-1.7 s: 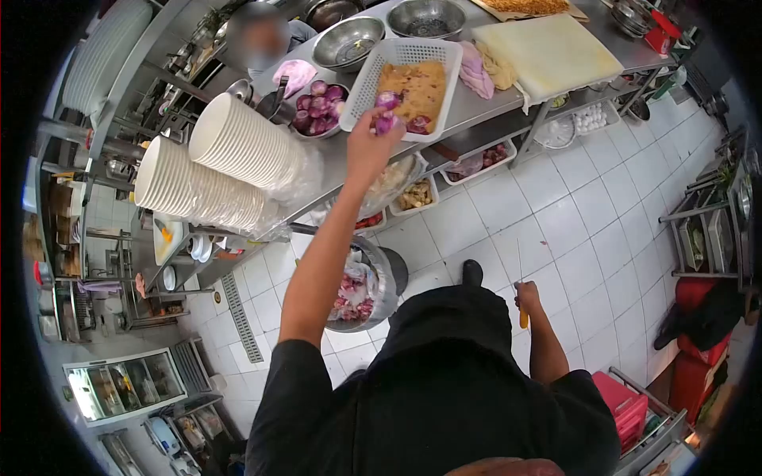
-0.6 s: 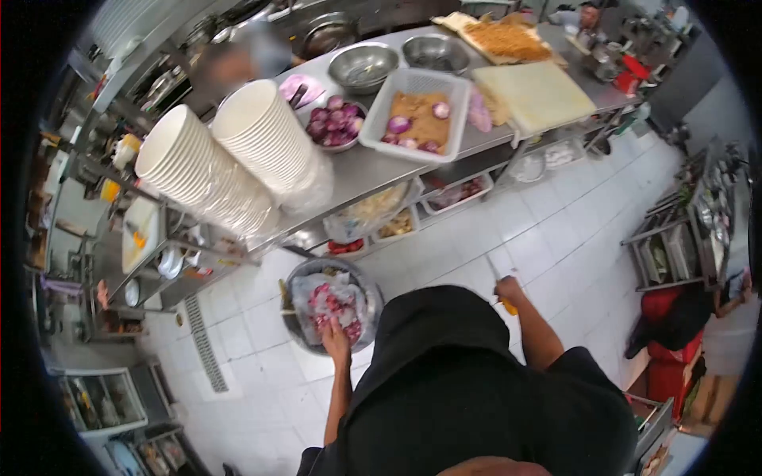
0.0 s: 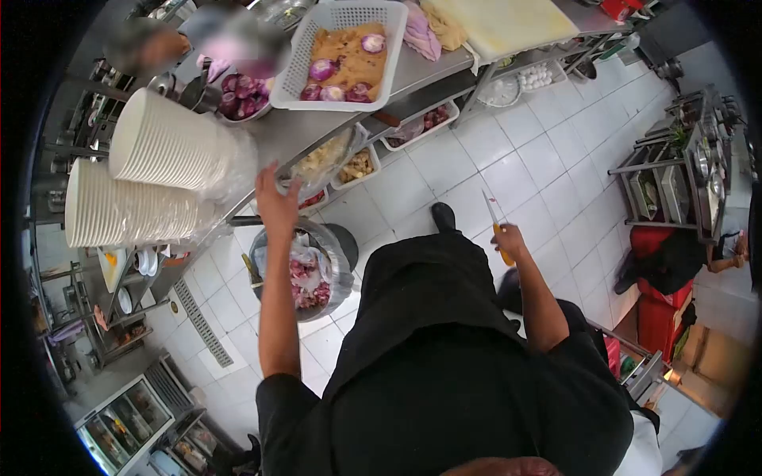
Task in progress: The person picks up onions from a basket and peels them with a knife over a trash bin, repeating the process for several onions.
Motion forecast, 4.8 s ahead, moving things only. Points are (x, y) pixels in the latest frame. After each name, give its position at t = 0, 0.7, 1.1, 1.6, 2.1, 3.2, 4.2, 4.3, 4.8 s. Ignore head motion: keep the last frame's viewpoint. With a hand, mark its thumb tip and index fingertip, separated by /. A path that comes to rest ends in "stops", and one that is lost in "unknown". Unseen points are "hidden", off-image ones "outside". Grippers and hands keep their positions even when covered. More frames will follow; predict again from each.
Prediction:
yellow-handled knife: (497, 228) (459, 112) (454, 125) (459, 130) (487, 201) (348, 396) (301, 350) (284, 362) (267, 353)
red onion with skin: hidden hidden hidden hidden (440, 149) (280, 386) (308, 361) (299, 361) (268, 370)
left hand: (296, 177)/(274, 164) (299, 148)/(291, 135) (287, 152)/(283, 142) (305, 151)/(287, 138) (308, 167)/(291, 160) (262, 386)/(273, 384) (268, 349)/(294, 332) (261, 351)/(286, 334) (240, 356)/(263, 349)
right hand: (493, 234)/(495, 231) (463, 116)/(460, 117) (457, 112)/(451, 114) (466, 135)/(462, 137) (506, 223)/(495, 205) (397, 397)/(372, 372) (342, 342)/(299, 332) (306, 371)/(287, 345) outside

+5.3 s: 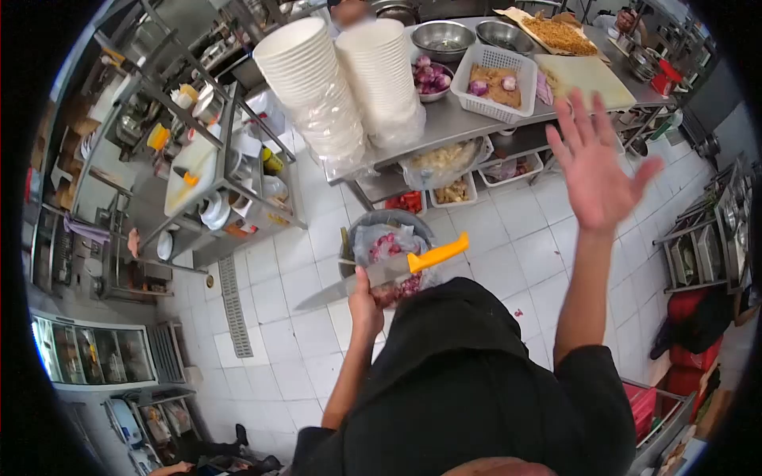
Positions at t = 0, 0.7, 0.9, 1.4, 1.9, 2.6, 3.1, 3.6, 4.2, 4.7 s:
yellow-handled knife: (389, 270) (472, 192) (488, 208) (423, 254) (414, 265) (413, 267) (369, 260) (349, 273) (336, 276) (324, 285)
red onion with skin: (383, 294) (455, 214) (463, 225) (408, 276) (401, 287) (401, 289) (377, 281) (336, 281) (354, 289) (347, 297)
left hand: (355, 268)/(384, 277) (446, 167)/(460, 205) (465, 179)/(474, 214) (391, 241)/(409, 249) (384, 251)/(407, 262) (382, 250)/(410, 265) (352, 247)/(380, 264) (324, 280)/(328, 264) (353, 277)/(355, 264) (342, 286)/(339, 273)
right hand: (658, 156)/(596, 96) (562, 180)/(542, 156) (638, 147)/(625, 124) (646, 126)/(636, 111) (655, 130)/(644, 112) (491, 216)/(494, 192) (412, 274)/(399, 236) (383, 278)/(388, 261) (367, 288)/(369, 259) (351, 297)/(359, 270)

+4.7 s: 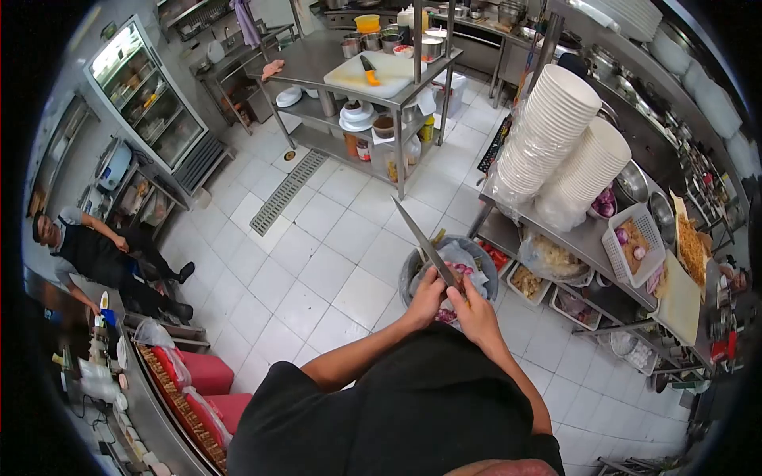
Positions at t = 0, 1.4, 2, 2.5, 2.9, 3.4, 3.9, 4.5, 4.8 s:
yellow-handled knife: (438, 262) (459, 263) (446, 266) (433, 239) (442, 247) (442, 250) (439, 253) (455, 285) (454, 268)
red onion with skin: (438, 286) (448, 273) (438, 264) (430, 264) (437, 268) (435, 272) (434, 276) (443, 272) (438, 269)
left hand: (445, 275)/(450, 264) (443, 272)/(448, 257) (437, 261)/(441, 256) (438, 268)/(440, 257) (442, 271)/(440, 257) (441, 269)/(441, 260) (439, 272)/(441, 267) (440, 269)/(442, 261) (434, 265)/(438, 257)
right hand: (454, 290)/(468, 277) (463, 257)/(456, 283) (452, 261)/(446, 266) (440, 267)/(446, 263) (445, 265)/(454, 263) (447, 266)/(454, 265) (446, 272)/(450, 270) (457, 270)/(445, 285) (459, 265)/(452, 285)

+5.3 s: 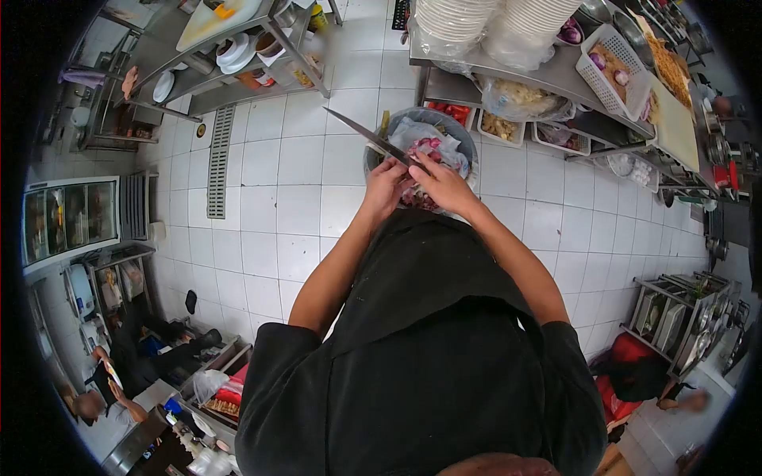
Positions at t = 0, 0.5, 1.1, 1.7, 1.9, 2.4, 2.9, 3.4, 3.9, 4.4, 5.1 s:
yellow-handled knife: (396, 154) (383, 153) (412, 157) (442, 157) (443, 163) (437, 173) (425, 168) (420, 156) (411, 160) (423, 155) (401, 162)
red onion with skin: (402, 174) (399, 182) (411, 177) (416, 168) (423, 172) (420, 181) (409, 180) (394, 175) (375, 177) (389, 169) (396, 174)
left hand: (401, 165)/(408, 157) (396, 171)/(400, 168) (409, 171)/(414, 166) (410, 168)/(412, 154) (416, 169)/(420, 158) (416, 172)/(420, 170) (402, 170)/(411, 169) (389, 167)/(386, 159) (368, 172)/(375, 164) (383, 163)/(389, 157) (398, 161)/(403, 156)
right hand: (414, 170)/(421, 153) (408, 174)/(408, 161) (425, 164)/(425, 184) (450, 153)/(445, 181) (447, 158)/(444, 186) (438, 164)/(442, 197) (428, 162)/(430, 190) (422, 148)/(427, 172) (407, 148)/(411, 163) (422, 147)/(420, 156) (422, 181)/(430, 170)

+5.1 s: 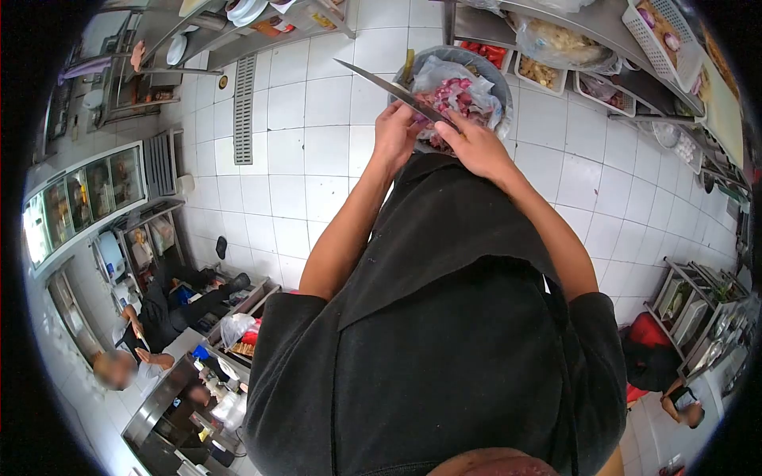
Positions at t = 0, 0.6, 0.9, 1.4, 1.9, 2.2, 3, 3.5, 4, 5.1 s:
yellow-handled knife: (417, 104) (426, 103) (424, 98) (427, 104) (432, 103) (412, 95) (396, 107) (388, 113) (390, 106) (439, 107)
red onion with skin: (413, 117) (413, 112) (404, 118) (373, 122) (382, 120) (384, 119) (395, 121) (386, 124) (383, 125) (393, 129)
left hand: (414, 102)/(421, 96) (414, 112)/(419, 100) (403, 117)/(409, 105) (366, 123)/(362, 110) (372, 116)/(380, 109) (377, 118)/(384, 109) (395, 117)/(386, 106) (381, 124)/(376, 111) (383, 125)/(377, 110) (388, 121)/(391, 109)
right hand: (440, 125)/(452, 112) (425, 96)/(427, 122) (428, 92)/(436, 120) (420, 94)/(424, 95) (429, 95)/(433, 107) (417, 98)/(422, 96) (408, 123)/(406, 107) (402, 113)/(413, 136) (404, 108)/(414, 129) (428, 96)/(440, 112)

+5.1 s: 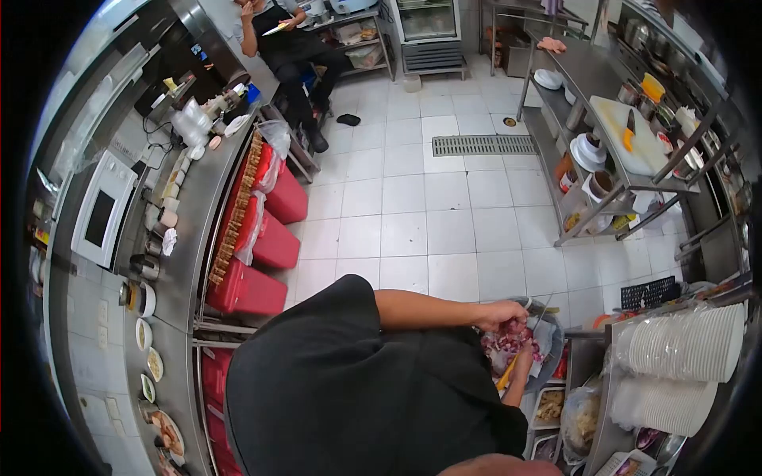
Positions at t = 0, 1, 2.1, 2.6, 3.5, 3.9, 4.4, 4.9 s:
yellow-handled knife: (524, 347) (530, 344) (533, 377) stops
red onion with skin: (514, 324) (506, 330) (349, 87) (504, 346) (521, 371) (519, 368) stops
left hand: (522, 321)/(528, 320) (516, 325)/(514, 329) (332, 68)/(341, 76) (508, 354)/(510, 344) (518, 383)/(521, 365) (519, 380)/(521, 367) (521, 380)/(522, 370) (521, 372)/(520, 367)
right hand: (532, 339)/(519, 349) (533, 341)/(523, 345) (537, 378)/(527, 377) (536, 378)/(527, 375) (539, 389)/(517, 394) (536, 385)/(515, 392) (548, 387)/(520, 400) (546, 382)/(520, 389)

